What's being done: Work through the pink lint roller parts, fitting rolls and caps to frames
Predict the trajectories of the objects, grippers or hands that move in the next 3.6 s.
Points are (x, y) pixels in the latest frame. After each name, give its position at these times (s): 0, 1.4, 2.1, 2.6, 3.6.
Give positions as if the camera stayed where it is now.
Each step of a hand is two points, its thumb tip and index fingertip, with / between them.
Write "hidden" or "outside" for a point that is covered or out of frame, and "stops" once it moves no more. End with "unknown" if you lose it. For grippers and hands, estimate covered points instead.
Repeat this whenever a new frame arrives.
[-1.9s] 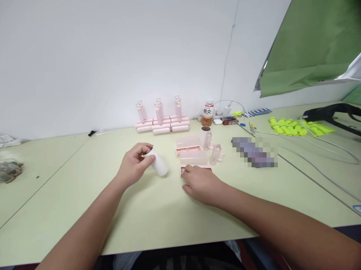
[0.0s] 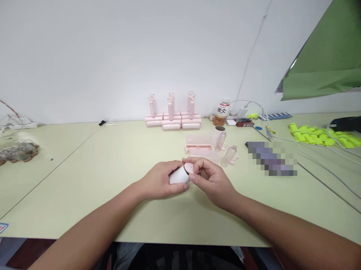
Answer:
white lint roll: (180, 175) (166, 170) (166, 161) (173, 160) (180, 157)
pink round end cap: (190, 168) (161, 154) hidden hidden hidden
pink round end cap: hidden hidden (192, 190) (191, 164) (196, 158)
left hand: (189, 187)/(190, 173) (168, 155)/(157, 154) (159, 143)/(157, 146) (164, 148)/(165, 149) (172, 149)/(171, 153)
right hand: (189, 175)/(196, 176) (197, 192)/(194, 188) (196, 195)/(198, 195) (193, 171)/(200, 176) (195, 166)/(197, 163)

